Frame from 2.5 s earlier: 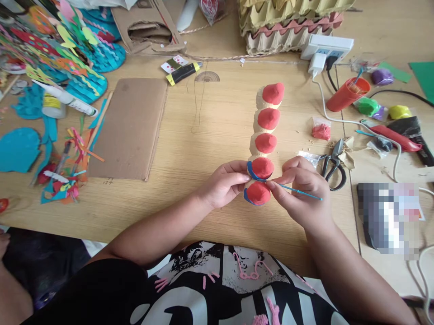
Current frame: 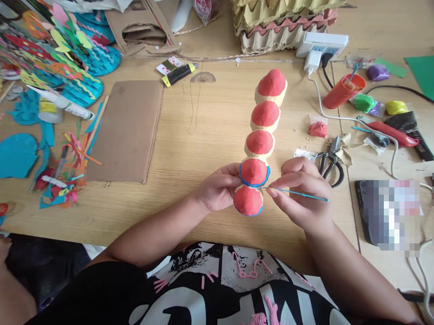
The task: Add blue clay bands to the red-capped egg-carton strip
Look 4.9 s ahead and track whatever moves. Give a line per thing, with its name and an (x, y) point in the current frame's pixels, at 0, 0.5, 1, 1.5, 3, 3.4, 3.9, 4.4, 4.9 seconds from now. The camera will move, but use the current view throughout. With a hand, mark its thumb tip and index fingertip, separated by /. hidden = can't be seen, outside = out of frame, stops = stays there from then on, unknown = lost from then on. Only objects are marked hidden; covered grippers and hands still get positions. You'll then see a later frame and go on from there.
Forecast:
egg-carton strip with red clay caps: (259, 144) (261, 146) (264, 149) (265, 150) (261, 149) (262, 149) (263, 151) stops
thin blue sculpting tool: (296, 193) (294, 193) (296, 189) (295, 188) (284, 185) (283, 185) (283, 186) (282, 189) (282, 192)
left hand: (244, 179)/(248, 175) (246, 181)/(250, 180) (245, 184)/(248, 184) (245, 185)/(252, 184) (250, 178)/(258, 172) (250, 179)/(258, 172) (250, 181)/(257, 175) stops
right hand: (267, 188)/(270, 190) (265, 189)/(271, 191) (267, 189)/(274, 191) (269, 186)/(275, 190) (264, 179)/(266, 179) (264, 180)/(266, 180) (264, 180)/(266, 182) (262, 182)/(265, 184) (262, 183)/(265, 186)

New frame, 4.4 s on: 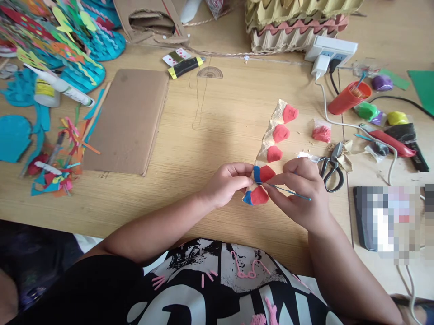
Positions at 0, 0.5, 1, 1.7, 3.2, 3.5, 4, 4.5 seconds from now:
thin blue sculpting tool: (285, 190) (285, 193) (283, 195) (282, 194) (280, 198) (279, 199) (281, 199) (288, 190)

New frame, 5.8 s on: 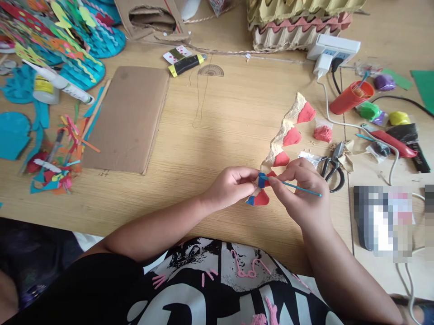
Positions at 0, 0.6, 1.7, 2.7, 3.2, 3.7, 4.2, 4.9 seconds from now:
egg-carton strip with red clay caps: (277, 156) (272, 148) (269, 146) (271, 149) (271, 151) (272, 151) (273, 153) (266, 138)
thin blue sculpting tool: (293, 186) (317, 183) (291, 192) (288, 192) (287, 193) (288, 194) (288, 193) (301, 188)
left hand: (256, 187)/(266, 183) (256, 180)/(263, 173) (253, 176)/(261, 169) (255, 178)/(264, 173) (255, 179)/(263, 173) (254, 180)/(263, 174) (255, 181)/(263, 176) (252, 170)/(260, 164)
right hand: (270, 177)/(276, 184) (293, 170)/(298, 179) (269, 181)/(268, 183) (266, 181)/(267, 183) (266, 180)/(269, 183) (266, 181)/(269, 183) (266, 181)/(270, 184) (277, 179)/(279, 181)

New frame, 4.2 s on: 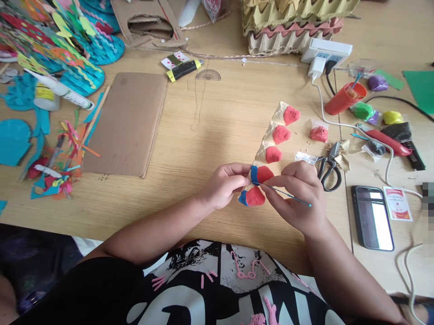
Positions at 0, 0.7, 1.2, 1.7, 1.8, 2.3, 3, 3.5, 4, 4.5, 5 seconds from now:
egg-carton strip with red clay caps: (269, 153) (262, 140) (263, 140) (264, 141) (263, 141) (263, 141) (265, 141) (268, 145) (268, 144) (271, 148) (272, 149)
thin blue sculpting tool: (285, 193) (298, 188) (294, 193) (294, 192) (294, 191) (294, 190) (297, 192) (298, 196) (296, 195) (297, 195) (298, 192)
left hand: (252, 182)/(260, 176) (250, 171)/(257, 165) (251, 174)/(258, 168) (252, 175)/(259, 169) (252, 175)/(258, 169) (253, 175)/(258, 168) (251, 176)/(257, 169) (250, 178)/(260, 171) (251, 178)/(259, 174) (247, 179)/(260, 176) (249, 178)/(262, 174)
right hand: (264, 182)/(267, 184) (274, 179)/(276, 181) (269, 182)/(271, 183) (268, 181)/(272, 183) (268, 181)/(273, 183) (270, 181)/(274, 184) (270, 184)/(276, 187) stops

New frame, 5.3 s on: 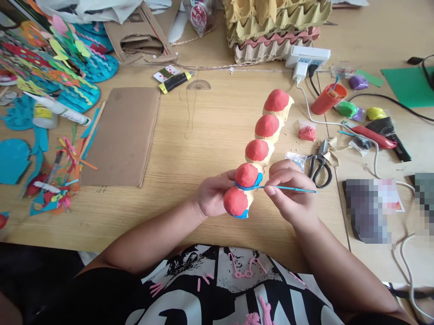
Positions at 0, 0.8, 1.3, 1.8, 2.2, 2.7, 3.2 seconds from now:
egg-carton strip with red clay caps: (258, 152) (251, 148) (254, 151) (257, 153) (257, 153) (246, 141) (245, 139)
thin blue sculpting tool: (283, 189) (274, 182) (275, 180) (282, 180) (283, 178) (285, 165) (262, 172)
left hand: (238, 181)/(248, 180) (243, 178)/(250, 179) (245, 180)/(254, 184) (244, 183)/(252, 183) (245, 183)/(251, 182) (240, 168)/(248, 168) (237, 165)/(249, 164)
right hand: (263, 186)/(267, 189) (260, 183)/(265, 183) (267, 180)/(270, 183) (270, 176)/(273, 182) (271, 173)/(274, 179) (267, 163)/(273, 169) (256, 184)/(269, 191)

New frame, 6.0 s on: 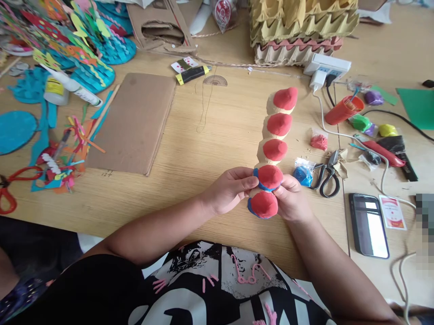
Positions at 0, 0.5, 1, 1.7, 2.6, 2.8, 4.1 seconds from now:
egg-carton strip with red clay caps: (273, 151) (275, 153) (275, 156) (276, 155) (270, 157) (270, 157) (263, 148)
left hand: (259, 178)/(261, 182) (255, 168)/(254, 183) (256, 170)/(253, 183) (256, 167)/(253, 182) (255, 171)/(245, 183) (255, 170)/(248, 183) (250, 160)/(254, 168)
right hand: (274, 188)/(270, 183) (280, 179)/(267, 179) (280, 173)/(267, 180) (279, 172)/(267, 178) (279, 174)/(269, 182) (279, 174)/(270, 183) (270, 177)/(264, 177)

